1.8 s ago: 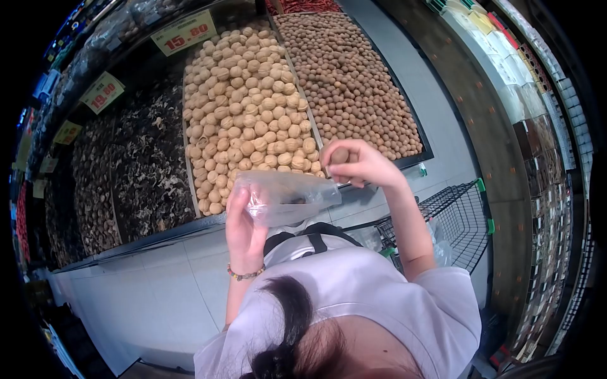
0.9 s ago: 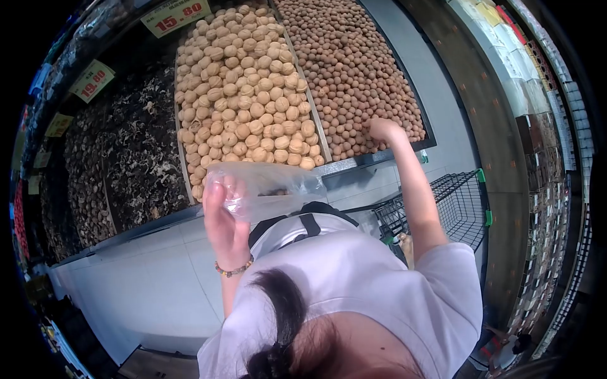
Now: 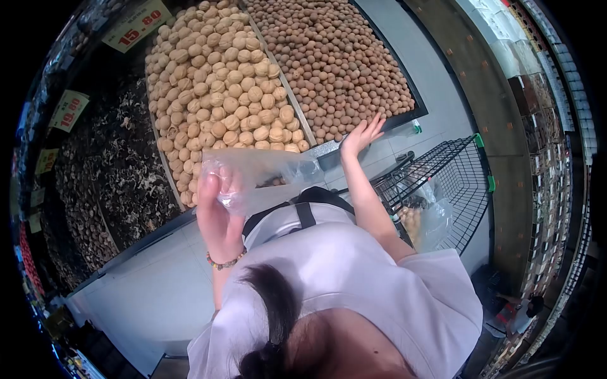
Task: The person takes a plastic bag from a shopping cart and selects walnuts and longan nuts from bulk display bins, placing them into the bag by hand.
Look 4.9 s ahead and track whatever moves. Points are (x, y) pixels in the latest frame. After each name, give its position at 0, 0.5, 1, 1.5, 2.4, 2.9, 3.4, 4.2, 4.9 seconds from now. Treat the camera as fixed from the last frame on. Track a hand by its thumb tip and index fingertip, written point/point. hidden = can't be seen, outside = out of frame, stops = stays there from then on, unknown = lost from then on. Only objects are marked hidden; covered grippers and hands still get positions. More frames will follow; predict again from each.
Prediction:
clear plastic bag: (258, 177) (264, 184) (253, 201) (245, 216) (257, 223) (349, 187) (381, 197) (369, 180) (405, 171)
black wire shopping cart with green corners: (441, 194) (441, 194) (441, 194) (441, 194) (431, 222) (449, 214) (453, 214) (489, 166) (489, 166)
single brown dried longan: hidden hidden hidden hidden hidden hidden hidden (387, 164) (444, 147)
left hand: (209, 170)/(214, 163) (214, 189)/(220, 183) (212, 208)/(217, 201) (204, 227)/(212, 215) (217, 228)/(232, 211) (306, 194)/(308, 181) (348, 226)/(337, 218) (369, 186)/(360, 186) (406, 193)/(397, 193)
right hand: (365, 117)/(380, 112) (342, 117)/(367, 109) (356, 114)/(375, 109) (374, 136)/(392, 127) (398, 233)/(409, 219) (418, 226)/(429, 223) (421, 250)/(434, 235) (385, 167)/(388, 162) (448, 147)/(449, 144)

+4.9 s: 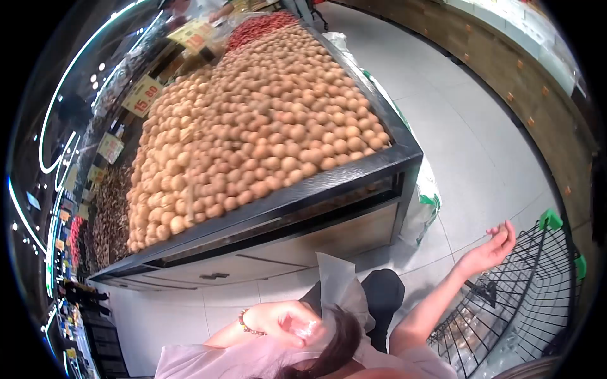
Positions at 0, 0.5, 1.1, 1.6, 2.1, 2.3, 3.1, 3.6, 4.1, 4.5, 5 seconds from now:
clear plastic bag: (337, 298) (51, 307) hidden hidden hidden (33, 156) (28, 177) hidden hidden (25, 194) (32, 182)
handful of brown dried longans: hidden hidden hidden hidden (95, 207) (71, 142) (225, 69) hidden hidden hidden hidden
handful of brown dried longans: hidden hidden hidden hidden hidden hidden hidden hidden hidden (118, 252) (75, 198)
right hand: (502, 230)/(505, 223) (226, 123)/(212, 111) (119, 306)/(127, 302) (120, 300)/(129, 293) (92, 217)/(96, 215) (58, 164)/(67, 168) (218, 75)/(218, 62) (60, 200)/(66, 208) (120, 290)/(131, 287) (115, 248)/(120, 247) (69, 213)/(74, 213)

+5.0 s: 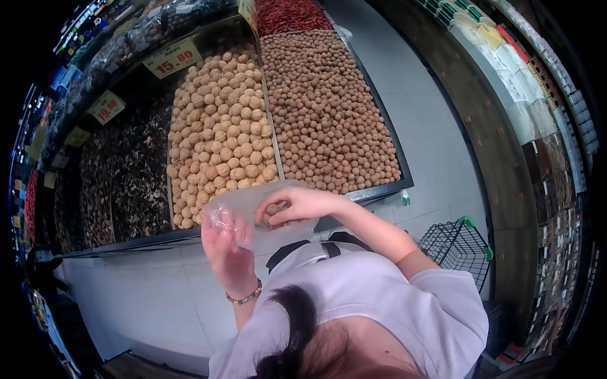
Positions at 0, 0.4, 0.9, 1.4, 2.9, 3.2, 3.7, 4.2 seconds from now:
clear plastic bag: (256, 214) (255, 203) (264, 190) (276, 186) (288, 247) (222, 245) (206, 249) (222, 248)
handful of brown dried longans: (275, 210) (319, 101) hidden hidden hidden hidden hidden hidden
left hand: (226, 234)/(218, 205) (217, 221)/(210, 198) (226, 211)/(214, 192) (239, 205)/(227, 181) (286, 250)/(281, 235) (205, 252)/(207, 241) (191, 255)/(194, 243) (206, 244)/(209, 234)
right hand: (273, 224)/(264, 221) (316, 93)/(310, 90) (310, 96)/(305, 89) (312, 113)/(309, 94) (272, 251)/(262, 241) (235, 258)/(227, 247) (219, 257)/(214, 245) (219, 249)/(214, 236)

